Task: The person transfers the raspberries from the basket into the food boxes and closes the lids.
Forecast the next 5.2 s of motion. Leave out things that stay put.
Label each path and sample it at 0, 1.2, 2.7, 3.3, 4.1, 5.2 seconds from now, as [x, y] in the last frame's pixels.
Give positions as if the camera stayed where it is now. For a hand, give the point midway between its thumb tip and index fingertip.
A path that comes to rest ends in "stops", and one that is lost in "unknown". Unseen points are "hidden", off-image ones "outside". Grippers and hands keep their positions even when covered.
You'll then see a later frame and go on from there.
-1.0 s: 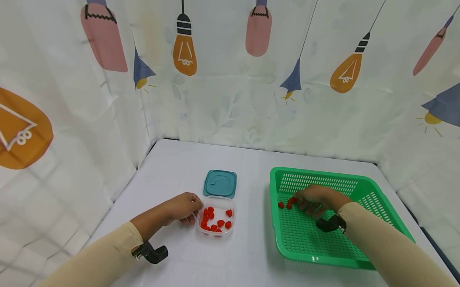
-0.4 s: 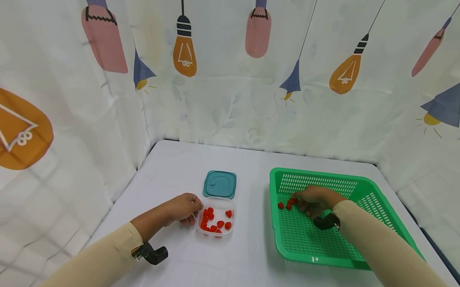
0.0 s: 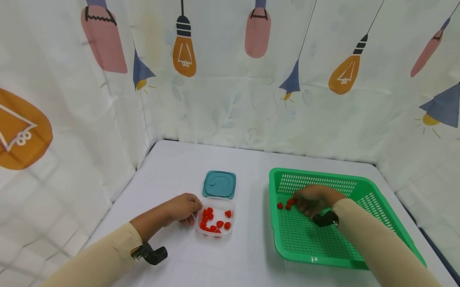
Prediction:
red raspberry: [295, 200] [294, 195] [276, 174] [258, 174] [235, 185] [225, 218]
right hand: [290, 204] [290, 200] [270, 179] [252, 177] [227, 189] [223, 197]

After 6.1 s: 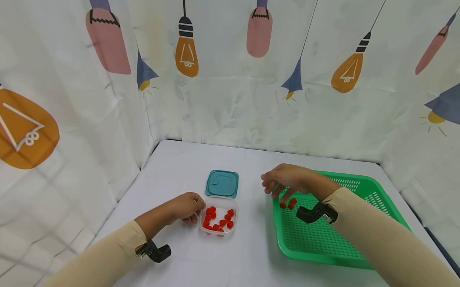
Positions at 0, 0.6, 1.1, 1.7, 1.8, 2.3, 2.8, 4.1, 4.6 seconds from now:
red raspberry: [293, 202] [293, 202] [293, 202] [293, 202] [293, 202] [292, 202] [293, 202] [292, 188] [288, 180]
right hand: [257, 184] [273, 187] [282, 192] [287, 200] [288, 201] [290, 204] [290, 204] [287, 191] [282, 185]

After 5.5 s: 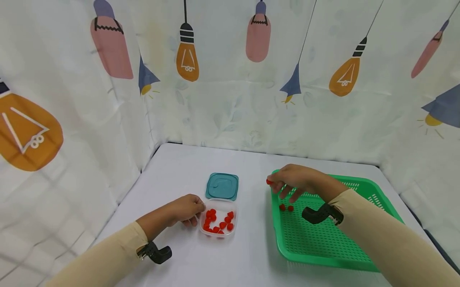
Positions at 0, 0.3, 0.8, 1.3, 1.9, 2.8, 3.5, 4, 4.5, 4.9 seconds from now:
red raspberry: [269, 182] [259, 182] [244, 187] [228, 206] [227, 217] stops
right hand: [264, 185] [253, 186] [238, 191] [228, 199] [236, 194] [264, 188] [281, 196] [284, 209] stops

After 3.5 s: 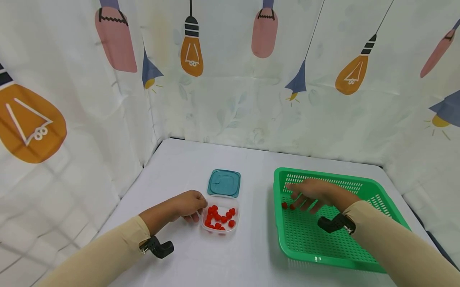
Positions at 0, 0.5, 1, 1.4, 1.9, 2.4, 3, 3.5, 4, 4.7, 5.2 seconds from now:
red raspberry: [293, 206] [293, 206] [293, 207] [292, 207] [295, 208] [295, 208] [292, 201] [290, 190] [284, 183] [265, 175] [249, 177]
right hand: [284, 195] [287, 208] [287, 210] [287, 211] [288, 212] [290, 212] [286, 205] [284, 194] [278, 186] [258, 179] [241, 182]

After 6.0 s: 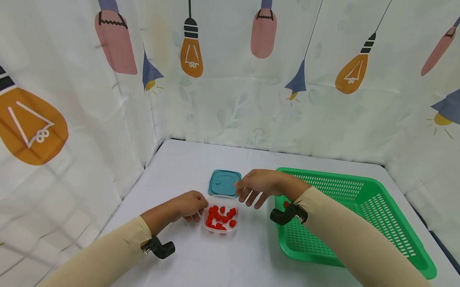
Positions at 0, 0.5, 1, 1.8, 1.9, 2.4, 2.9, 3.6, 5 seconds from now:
red raspberry: [286, 204] [286, 204] [286, 204] [286, 204] [286, 204] [286, 204] [287, 204] [286, 204] [275, 176]
right hand: [229, 194] [241, 187] [259, 182] [279, 194] [280, 198] [283, 207] [282, 208] [281, 207] [269, 180]

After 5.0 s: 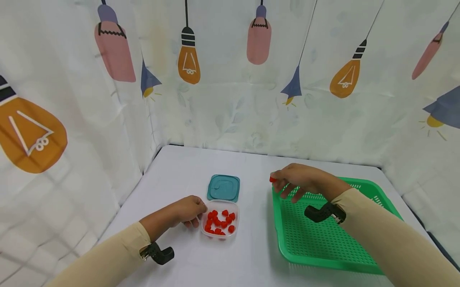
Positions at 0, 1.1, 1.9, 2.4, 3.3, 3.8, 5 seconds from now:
red raspberry: [273, 179] [239, 190] [220, 213] stops
left hand: [198, 215] [198, 215] [198, 215] [197, 215] [197, 181] [198, 177] [202, 177]
right hand: [267, 183] [232, 195] [226, 202] [235, 185] [232, 174] stops

